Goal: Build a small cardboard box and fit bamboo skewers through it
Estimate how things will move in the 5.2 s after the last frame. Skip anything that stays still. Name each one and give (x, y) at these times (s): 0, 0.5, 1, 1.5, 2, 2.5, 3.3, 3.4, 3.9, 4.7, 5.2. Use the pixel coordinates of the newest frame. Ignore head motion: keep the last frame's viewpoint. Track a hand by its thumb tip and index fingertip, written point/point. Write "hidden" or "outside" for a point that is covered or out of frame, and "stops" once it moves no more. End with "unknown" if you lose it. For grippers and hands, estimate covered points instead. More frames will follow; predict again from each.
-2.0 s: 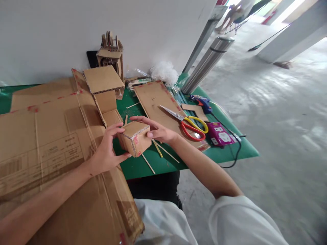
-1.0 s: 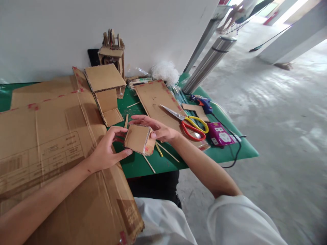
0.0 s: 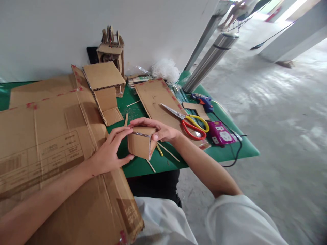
small cardboard box: (142, 142) (140, 139) (141, 142) (141, 141) (141, 140) (138, 134) (138, 134) (138, 135) (138, 138) (135, 134) (133, 130)
left hand: (132, 155)/(133, 131) (129, 152)/(132, 132) (131, 154)/(133, 137) (130, 153)/(132, 139) (131, 152)/(131, 135) (130, 150)/(125, 127) (130, 149)/(122, 128) (129, 150)/(122, 128) (127, 151)/(121, 129) (127, 146)/(118, 126) (128, 146)/(117, 119)
right hand: (155, 139)/(132, 124) (154, 127)/(132, 119) (151, 131)/(132, 123) (150, 133)/(132, 123) (146, 127)/(132, 122) (144, 119)/(131, 124) (144, 122)/(133, 125) (144, 123)/(133, 125) (144, 126)/(133, 128) (152, 132)/(130, 123) (142, 143)/(131, 115)

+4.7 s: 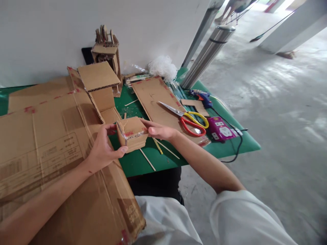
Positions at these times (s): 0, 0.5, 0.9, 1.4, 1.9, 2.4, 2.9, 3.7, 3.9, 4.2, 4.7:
small cardboard box: (132, 134) (130, 130) (130, 130) (130, 130) (131, 128) (132, 125) (128, 117) (123, 121) (120, 123) (119, 125) (122, 126)
left hand: (125, 146)/(115, 127) (127, 147)/(114, 119) (125, 146)/(114, 120) (125, 146)/(115, 123) (126, 146)/(114, 124) (121, 140)/(116, 124) (125, 141)/(107, 115) (120, 143)/(108, 115) (124, 142)/(107, 115) (116, 136)/(106, 115) (120, 144)/(108, 119)
right hand: (149, 131)/(128, 123) (140, 143)/(128, 115) (140, 144)/(129, 112) (140, 143)/(129, 111) (141, 140)/(130, 112) (143, 121)/(140, 122) (140, 127)/(140, 127) (136, 134)/(128, 133) (135, 137)/(128, 137) (137, 141)/(132, 124) (143, 129)/(136, 124)

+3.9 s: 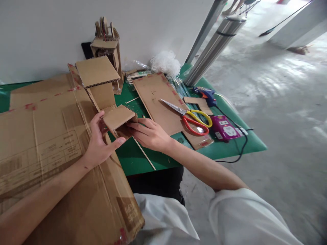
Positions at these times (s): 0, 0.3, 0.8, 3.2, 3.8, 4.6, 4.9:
small cardboard box: (120, 121) (118, 123) (121, 124) (122, 133) (125, 134) stops
scissors with red and yellow handles: (186, 113) (186, 113) (186, 113) (154, 173) (148, 163) (141, 153) (142, 152)
left hand: (124, 140)/(106, 113) (115, 135)/(105, 113) (119, 143)/(106, 117) (105, 128)/(106, 133) (113, 129)/(110, 131) stops
right hand: (134, 135)/(128, 136) (136, 139)/(132, 122) (142, 127)/(136, 122) (178, 189)/(158, 200) unknown

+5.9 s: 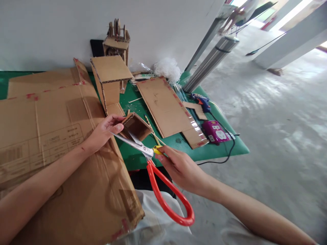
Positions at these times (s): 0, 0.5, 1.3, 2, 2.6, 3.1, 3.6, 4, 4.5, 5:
small cardboard box: (136, 128) (132, 134) (129, 125) (129, 123) (134, 124) (134, 124) (135, 123) (136, 124) stops
scissors with red and yellow handles: (148, 152) (150, 153) (149, 140) (148, 136) (153, 140) (153, 141) (153, 141) (154, 141) (155, 143) (153, 145)
left hand: (123, 125)/(124, 120) (123, 128)/(128, 122) (128, 129)/(122, 115) (130, 128)/(121, 113) (132, 140)/(125, 112) (131, 139)/(125, 112) (131, 139)/(125, 112) (130, 139)/(125, 113) (132, 141)/(125, 118) (132, 142)/(125, 118)
right hand: (158, 155)/(162, 161) (164, 154)/(161, 153) (157, 137)/(158, 137) (149, 154)/(155, 147) (157, 156)/(160, 158) (157, 158)/(161, 160) (157, 156)/(160, 159) (157, 156)/(160, 159) (159, 158)/(163, 161) (159, 162)/(167, 165)

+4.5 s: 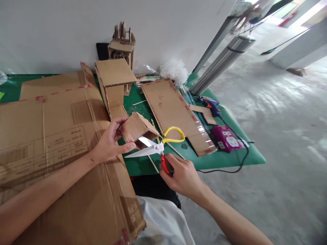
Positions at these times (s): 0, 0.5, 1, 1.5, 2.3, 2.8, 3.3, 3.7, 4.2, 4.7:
right hand: (163, 165)/(167, 168) (163, 169)/(171, 173) (164, 167)/(169, 172) (163, 168)/(170, 173) (164, 165)/(168, 168) stops

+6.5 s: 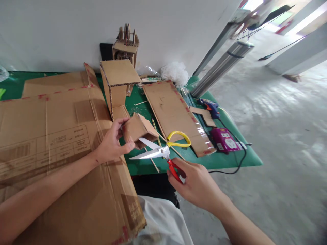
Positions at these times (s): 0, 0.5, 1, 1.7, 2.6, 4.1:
small cardboard box: (140, 130) (132, 125) (135, 125) (137, 123) stops
scissors with red and yellow handles: (164, 152) (167, 156) (165, 147) (161, 135) stops
left hand: (135, 143)/(129, 120) (116, 124)/(123, 112) (121, 126)/(125, 111) stops
right hand: (171, 171)/(177, 176) (174, 176)/(187, 185) (169, 168)/(179, 174) (164, 156)/(170, 158) (165, 156)/(170, 159) (165, 155)/(170, 156)

